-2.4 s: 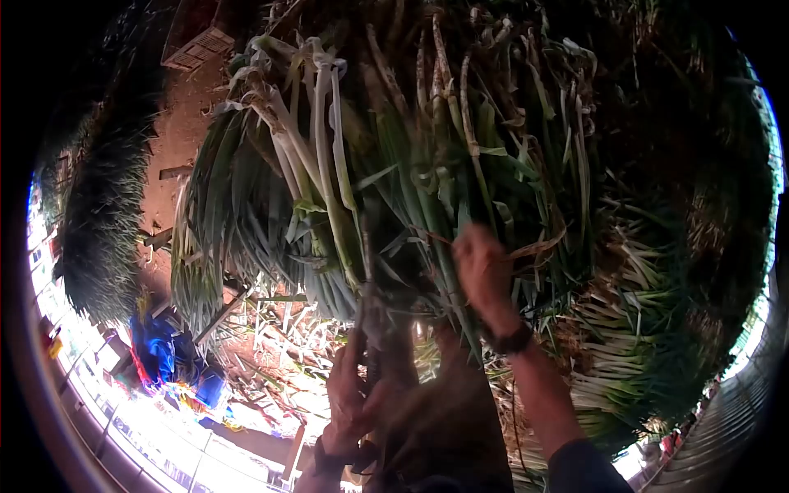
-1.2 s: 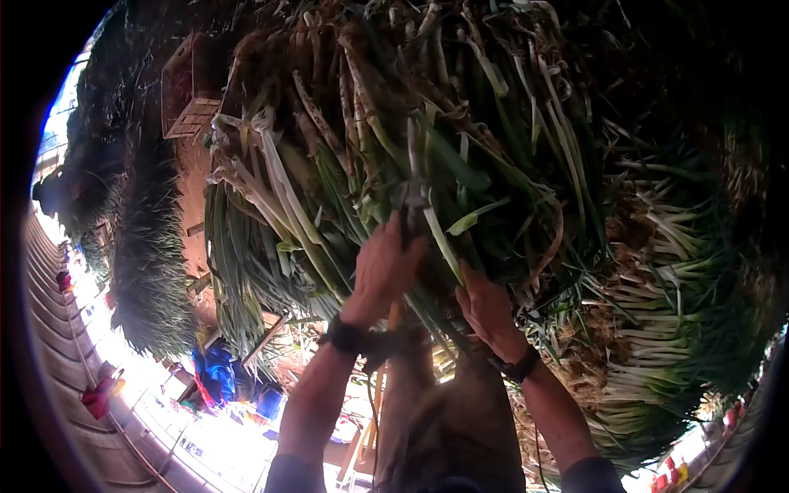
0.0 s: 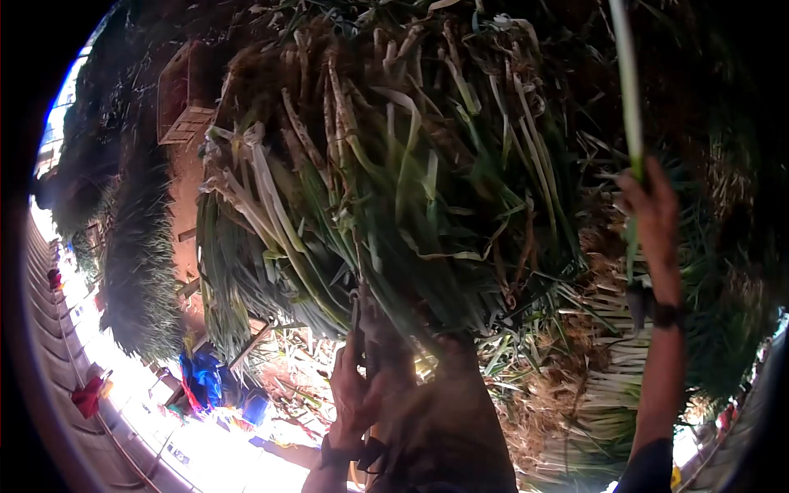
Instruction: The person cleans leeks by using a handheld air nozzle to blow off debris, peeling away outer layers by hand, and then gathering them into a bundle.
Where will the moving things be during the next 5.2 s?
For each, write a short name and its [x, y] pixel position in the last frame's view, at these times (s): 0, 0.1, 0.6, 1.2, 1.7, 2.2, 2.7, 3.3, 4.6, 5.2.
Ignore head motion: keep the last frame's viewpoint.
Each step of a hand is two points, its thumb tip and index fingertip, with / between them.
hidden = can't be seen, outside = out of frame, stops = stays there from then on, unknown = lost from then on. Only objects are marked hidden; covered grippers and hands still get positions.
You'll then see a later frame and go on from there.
handheld air nozzle: [361, 308] [368, 307] [399, 308] [373, 307] [381, 307] [363, 351] [388, 337] [392, 325] [390, 334] [335, 297]
thin leek: [634, 136] [603, 141] [523, 176] stops
leek with dry brown leaf: hidden hidden [481, 168] [451, 159] [467, 190] [383, 244] [384, 245] [409, 249] [414, 236] [375, 268]
left hand: [379, 369]/[353, 327] [384, 368]/[359, 326] [409, 366]/[386, 323] [389, 356]/[362, 318] [392, 359]/[367, 318] [371, 403]/[352, 356] [399, 370]/[379, 333] [404, 368]/[383, 331] [403, 373]/[376, 336] [345, 333]/[336, 296]
right hand: [627, 173]/[630, 150] [601, 177]/[607, 156] [497, 186]/[503, 169] [469, 18]/[451, 15] [500, 227]/[503, 218] [408, 309]/[414, 285] [415, 320]/[418, 281] [435, 294]/[435, 284] [440, 266]/[441, 243] [377, 330]/[380, 306]

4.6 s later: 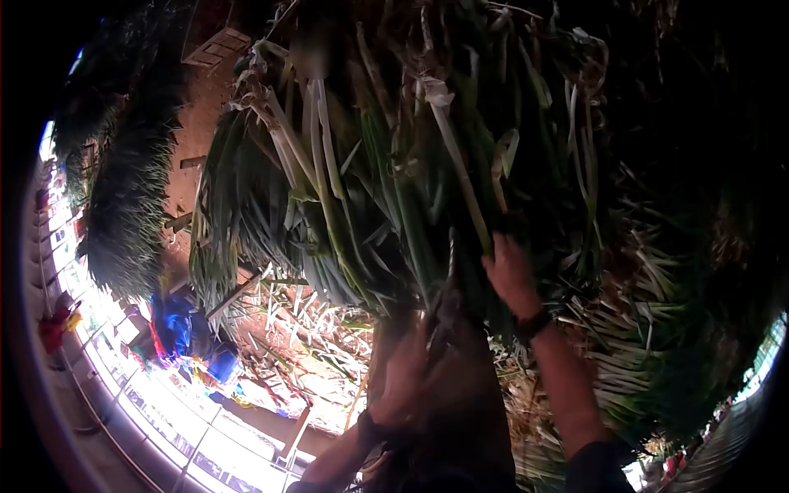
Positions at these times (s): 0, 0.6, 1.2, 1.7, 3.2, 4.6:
handheld air nozzle: [444, 308] [403, 254] [256, 285] [393, 263] [453, 245] [422, 307]
leek with dry brown leaf: [475, 210] [464, 229] [279, 171] stops
leek with loose white skin: hidden hidden [459, 118] [488, 130] [516, 147] [454, 233]
left hand: [450, 353]/[427, 308] [411, 299]/[402, 253] [277, 311]/[257, 280] [406, 333]/[380, 278] [457, 290]/[433, 246] [423, 353]/[409, 310]
right hand: [494, 246]/[500, 223] [452, 300]/[456, 274] [371, 162]/[377, 151] [490, 155]/[500, 143] [529, 236]/[532, 214] [495, 279]/[467, 289]

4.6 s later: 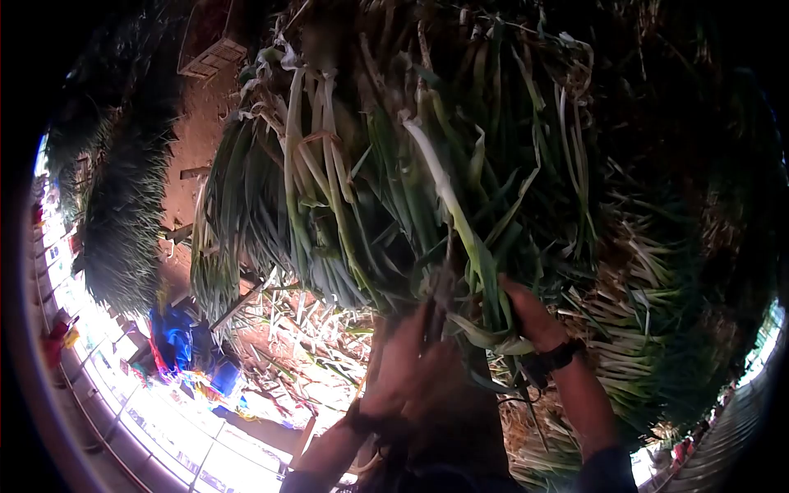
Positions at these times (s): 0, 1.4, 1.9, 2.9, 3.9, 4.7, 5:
handheld air nozzle: [440, 296] [271, 277] [324, 269] [376, 242] [451, 313] [437, 288] [445, 310]
leek with loose white skin: [462, 228] [326, 174] stops
long leafy leek: hidden hidden [390, 135] [410, 149] [456, 225] [456, 228] [451, 222]
left hand: [445, 339]/[428, 300] [299, 332]/[267, 290] [335, 322]/[310, 276] [390, 295]/[366, 254] [456, 362]/[441, 323] [446, 327]/[427, 295] [447, 363]/[429, 319]
right hand: [503, 268]/[477, 279] [307, 251]/[334, 204] [421, 189]/[442, 160] [427, 192]/[439, 165] [471, 289]/[473, 255] [489, 279]/[476, 264] [482, 281]/[471, 267]

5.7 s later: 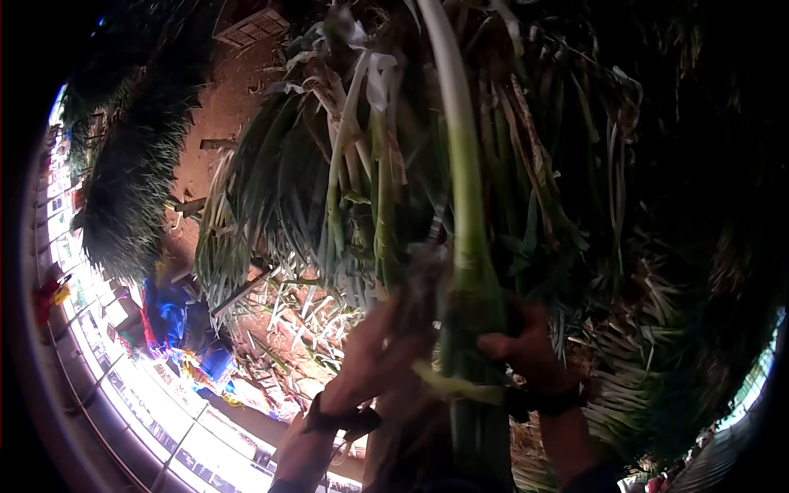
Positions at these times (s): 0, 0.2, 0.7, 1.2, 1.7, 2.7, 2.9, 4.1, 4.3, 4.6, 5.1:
handheld air nozzle: [428, 265] [298, 269] [400, 289] [494, 316] [500, 269] [487, 191] [492, 200] hidden hidden hidden hidden
long leafy leek: [466, 185] [351, 147] [382, 158] [382, 158] [382, 158] [382, 158] [382, 158] hidden hidden hidden hidden
thick leek: hidden [431, 112] [435, 111] [518, 232] [540, 254] [539, 238] [534, 233] [367, 191] [368, 186] hidden hidden
left hand: [411, 334]/[395, 283] [331, 315]/[299, 267] [399, 344]/[377, 301] [488, 374]/[473, 328] [511, 296]/[496, 269] [501, 215]/[486, 200] [499, 214]/[487, 204] [270, 198]/[257, 161] [286, 181]/[275, 146] [329, 191]/[315, 170] [347, 185]/[347, 183]
right hand: [477, 335]/[466, 289] [355, 270]/[361, 225] [441, 143]/[465, 114] [521, 279]/[542, 228] [529, 312]/[549, 260] [528, 300]/[533, 266] [524, 300]/[524, 276] [379, 242]/[393, 216] [382, 220]/[396, 202] [374, 207]/[393, 198] [373, 201]/[388, 194]

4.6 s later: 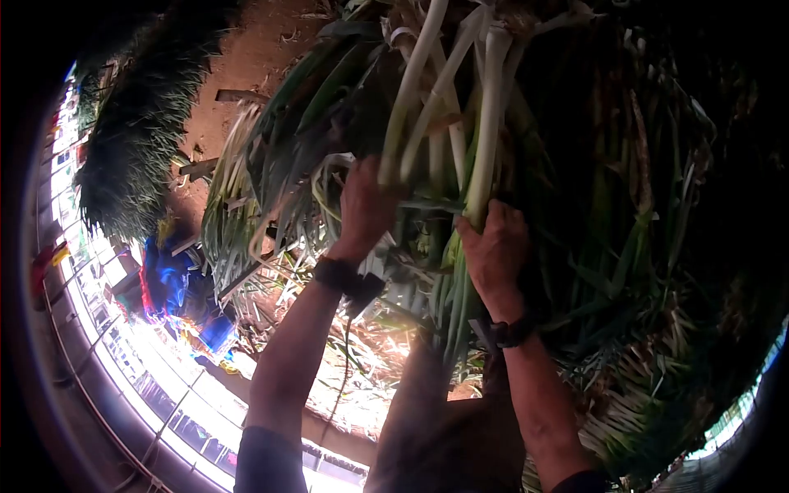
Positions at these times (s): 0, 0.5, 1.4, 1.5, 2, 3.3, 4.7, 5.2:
bundle of leeks: [438, 173] [447, 177] [500, 191] [499, 189] [513, 193] hidden outside outside
left hand: [398, 181]/[383, 149] [423, 175]/[418, 171] [499, 222]/[474, 188] [492, 216]/[463, 182] [514, 231]/[491, 187] unknown
right hand: [461, 214]/[488, 207] [461, 206]/[475, 196] [526, 221]/[516, 212] [517, 225]/[510, 212] [527, 233]/[522, 219] unknown

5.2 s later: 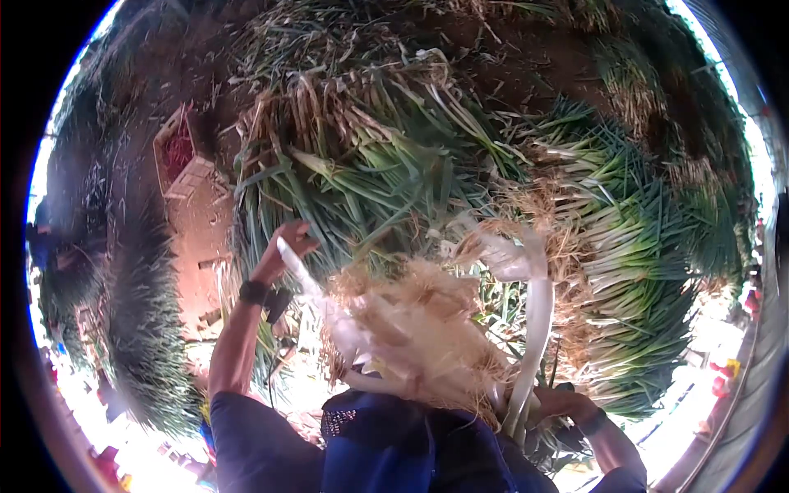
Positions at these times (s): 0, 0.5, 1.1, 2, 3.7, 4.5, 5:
bundle of leeks: [518, 362] [503, 376] [522, 392] hidden hidden hidden hidden
peeled leek skins: hidden hidden hidden [549, 307] [530, 122] [534, 264] [484, 62]
left hand: [315, 241]/[310, 225] [516, 293]/[549, 246] [549, 290]/[560, 266] [559, 299]/[550, 308] [534, 71]/[546, 82] [526, 250]/[537, 257] [460, 32]/[475, 28]

